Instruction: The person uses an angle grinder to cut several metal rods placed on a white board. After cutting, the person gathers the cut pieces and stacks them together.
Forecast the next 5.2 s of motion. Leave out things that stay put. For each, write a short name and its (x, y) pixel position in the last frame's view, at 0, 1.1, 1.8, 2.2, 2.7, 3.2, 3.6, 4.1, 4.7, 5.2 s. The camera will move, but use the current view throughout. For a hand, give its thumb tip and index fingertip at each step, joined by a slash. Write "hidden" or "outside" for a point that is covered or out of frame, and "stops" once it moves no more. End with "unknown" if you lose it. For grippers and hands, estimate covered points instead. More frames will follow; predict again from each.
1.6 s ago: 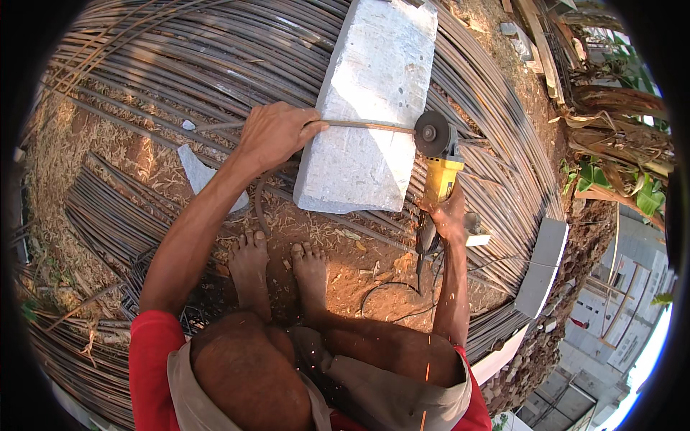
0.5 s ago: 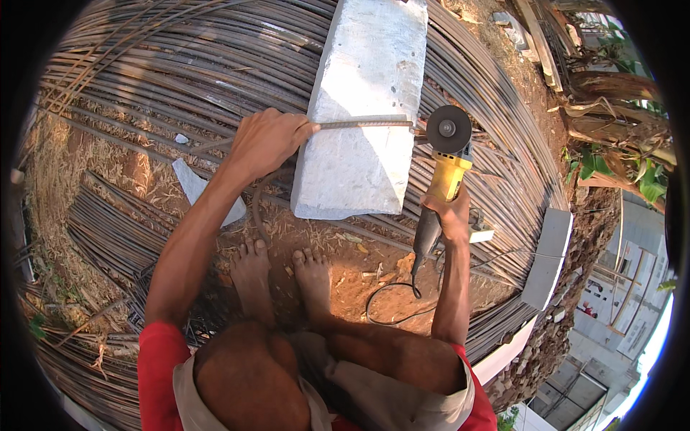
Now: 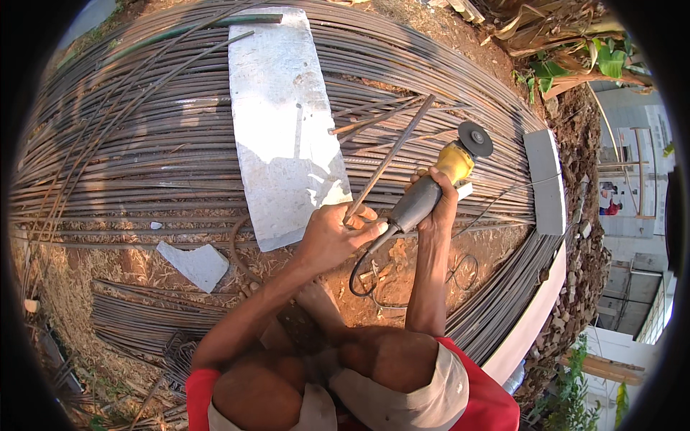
yellow angle grinder: (444, 176) (494, 276) (438, 310) (444, 310) (444, 305) (452, 306) stops
short rebar rod: (372, 183) (259, 126) (125, 175) (117, 200) (125, 189) (141, 181) (142, 176) (172, 146) (213, 142) (374, 56)
left hand: (382, 230)/(369, 220) (264, 152)/(272, 157) (140, 185)/(149, 186) (127, 203)/(139, 201) (139, 202)/(150, 203) (152, 199)/(162, 203) (152, 192)/(163, 198) (176, 161)/(184, 175) (210, 163)/(213, 179) (370, 77)/(343, 77)
right hand: (433, 170)/(427, 169) (480, 278)/(484, 268) (402, 311)/(412, 307) (321, 282)/(326, 271) (381, 296)/(391, 287) (402, 305)/(379, 290) (374, 294)/(351, 279) (408, 139)/(395, 140) (410, 137)/(421, 136) (418, 130)/(417, 133)

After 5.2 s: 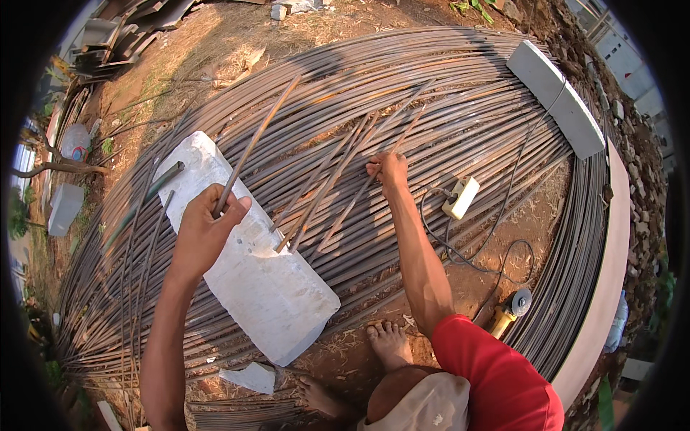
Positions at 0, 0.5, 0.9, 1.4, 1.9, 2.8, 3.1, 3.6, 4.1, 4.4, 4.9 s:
short rebar rod: (373, 176) (360, 167) (352, 160) (360, 156) hidden hidden hidden hidden hidden hidden hidden
bundle of cut rebar rods: (327, 181) (329, 164) (332, 162) (334, 176) (267, 108) (114, 296) (116, 313) (118, 310) (37, 293) (118, 303) (122, 312)
short rebar rod: hidden hidden hidden hidden hidden hidden (319, 183) (277, 113) (45, 325) hidden hidden
left hand: (249, 195)/(232, 212) (340, 183)/(315, 159) (335, 173)/(314, 150) (340, 178)/(328, 157) (272, 143)/(236, 106) (170, 285)/(159, 275) (163, 302)/(155, 293) (163, 303)/(152, 290) (153, 293)/(142, 271) (179, 317)/(161, 281) (180, 316)/(163, 300)
right hand: (380, 153)/(383, 153) (362, 142)/(362, 149) (355, 132)/(352, 140) (355, 127)/(350, 136) (234, 55)/(268, 59) (309, 192)/(302, 176) (311, 186)/(310, 178) (235, 53)/(238, 21) (62, 328)/(60, 299) (58, 306)/(50, 267) (298, 213)/(286, 205)

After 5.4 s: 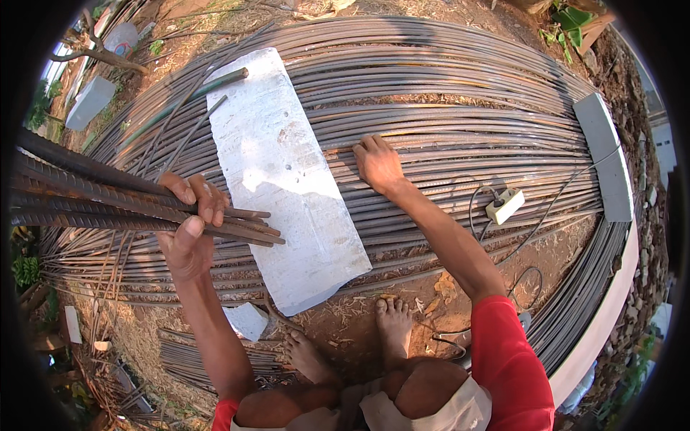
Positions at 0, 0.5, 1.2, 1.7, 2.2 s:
left hand: (200, 223)/(183, 195) (190, 222)/(176, 198) (182, 220)/(166, 201) (177, 222)/(162, 206) (185, 220)/(167, 202)
right hand: (361, 158)/(358, 152) (336, 159)/(322, 150) (334, 162)/(320, 154) (444, 139)/(442, 136) (390, 162)/(392, 143)

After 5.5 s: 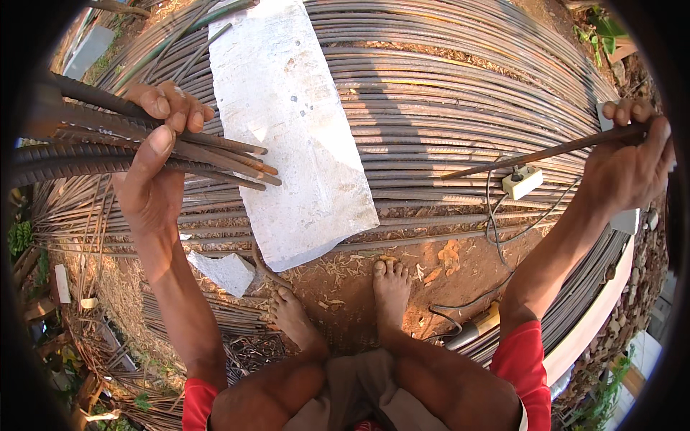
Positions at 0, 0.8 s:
bundle of cut rebar rods: (140, 140) (149, 47)
left hand: (162, 139)/(166, 105) (200, 98)/(224, 88)

